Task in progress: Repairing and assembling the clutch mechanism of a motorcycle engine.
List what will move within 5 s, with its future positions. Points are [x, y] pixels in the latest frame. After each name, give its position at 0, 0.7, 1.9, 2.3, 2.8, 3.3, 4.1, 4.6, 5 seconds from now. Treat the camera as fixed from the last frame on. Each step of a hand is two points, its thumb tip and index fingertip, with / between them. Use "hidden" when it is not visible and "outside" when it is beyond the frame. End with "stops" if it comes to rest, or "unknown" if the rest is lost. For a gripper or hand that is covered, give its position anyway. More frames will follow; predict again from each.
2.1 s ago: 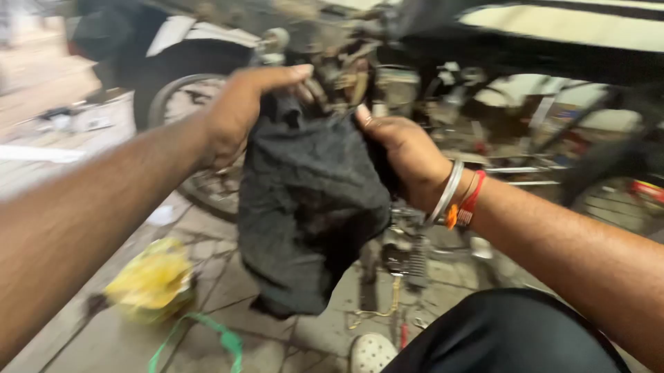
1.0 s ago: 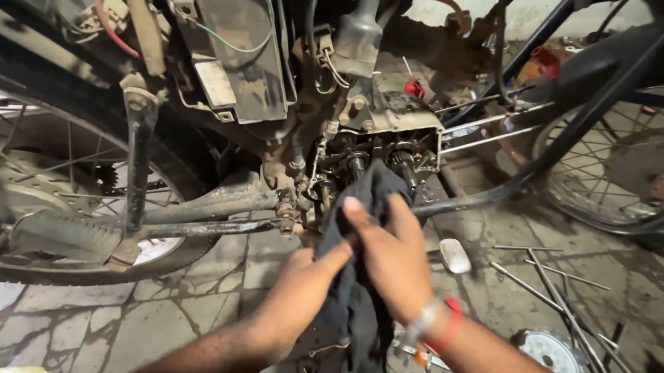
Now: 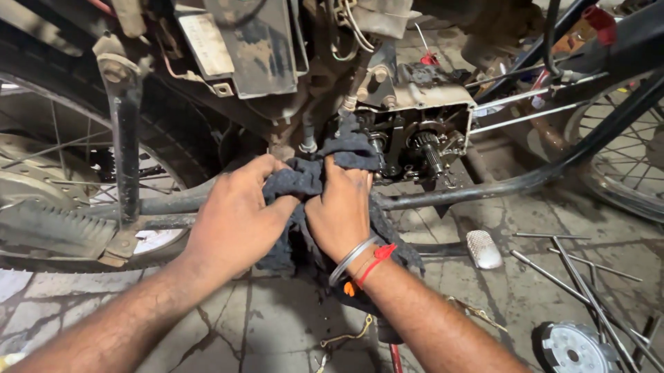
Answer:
dark grey cloth rag: [306, 223] [333, 269] [361, 261] [355, 258] [357, 267] [341, 250] [373, 251] [376, 261] [375, 256]
left hand: [288, 200]/[285, 182] [308, 256]/[306, 239] [286, 283]/[279, 267] [285, 277]/[281, 256] [281, 284]/[277, 256] [322, 285]/[317, 253] [377, 259]/[355, 247] [375, 260]/[359, 244] [372, 258]/[355, 245]
right hand: [323, 196]/[326, 165] [324, 204]/[328, 188] [297, 237]/[307, 228] [293, 245]/[299, 237] [298, 253]/[302, 244] [346, 226]/[359, 230] [392, 213]/[395, 203] [377, 216]/[377, 207] [374, 218]/[376, 209]

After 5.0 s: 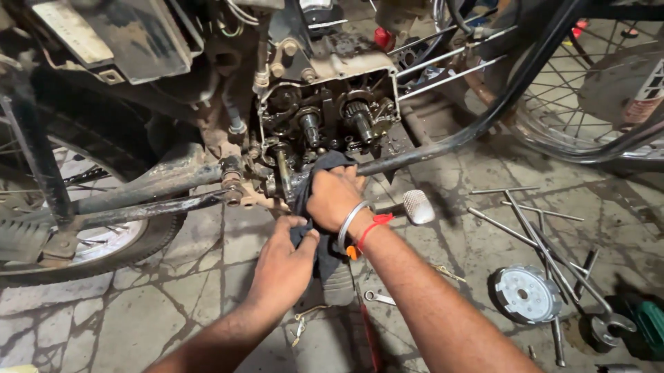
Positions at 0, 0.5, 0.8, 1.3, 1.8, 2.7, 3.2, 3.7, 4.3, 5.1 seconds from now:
dark grey cloth rag: [322, 233] [318, 229] [308, 256] [300, 256] [297, 256] [301, 258] [313, 223] [289, 254] [273, 337] [223, 343]
left hand: [314, 235]/[300, 225] [307, 229]/[306, 229] [298, 222]/[289, 234] [282, 220]/[283, 231] [278, 222]/[274, 232] [293, 212]/[281, 213] [309, 211]/[309, 211] [272, 207]/[278, 218] [227, 312]/[218, 317] [301, 344]/[297, 313]
right hand: [318, 197]/[322, 189] [325, 204]/[337, 193] [302, 200]/[314, 195] [287, 226]/[300, 204] [297, 209]/[308, 195] [302, 217]/[311, 192] [315, 205]/[346, 178] [295, 214]/[304, 188] [316, 300]/[302, 267] outside

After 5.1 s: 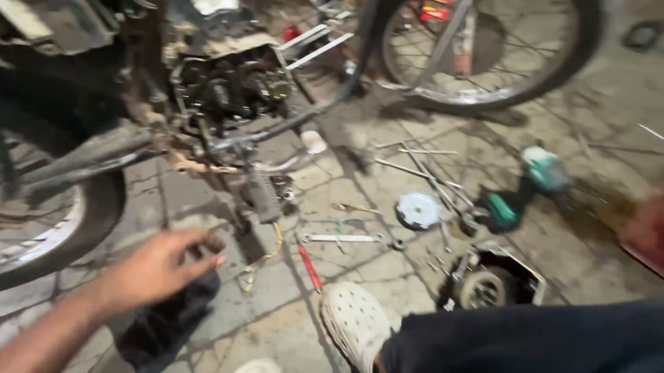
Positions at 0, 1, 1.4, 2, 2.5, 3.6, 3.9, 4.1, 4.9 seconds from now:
silver clutch basket with gear: [417, 210] [417, 210] [417, 210] [422, 215] [452, 203] [323, 44] [174, 93] [202, 129] [221, 139]
left hand: [221, 261]/[219, 246] [287, 190]/[283, 175] [308, 198]/[305, 183] [258, 243]/[254, 226] [238, 237]/[228, 229] [307, 260]/[254, 70] [120, 109]/[169, 108] [156, 155]/[155, 134] [201, 145]/[181, 134]
right hand: [586, 371]/[570, 360] outside outside [430, 246]/[420, 191] [464, 205]/[449, 190] [365, 49]/[316, 9] [153, 159]/[184, 1] [155, 169]/[222, 74] [216, 165]/[255, 119]

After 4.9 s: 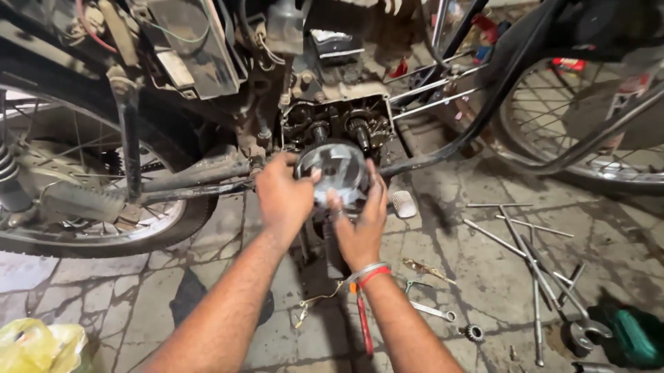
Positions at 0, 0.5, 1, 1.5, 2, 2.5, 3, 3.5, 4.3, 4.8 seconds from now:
silver clutch basket with gear: [331, 173] [332, 156] [329, 156] [334, 153] stops
left hand: [312, 175]/[296, 162] [316, 154]/[300, 137] [314, 157]/[297, 138] [313, 157]/[301, 136] [306, 159]/[302, 136] [309, 157]/[302, 139] stops
right hand: [324, 200]/[370, 163] [342, 181]/[364, 158] [345, 177]/[363, 161] [348, 172]/[364, 163] [349, 171]/[361, 165] [357, 169]/[358, 163] stops

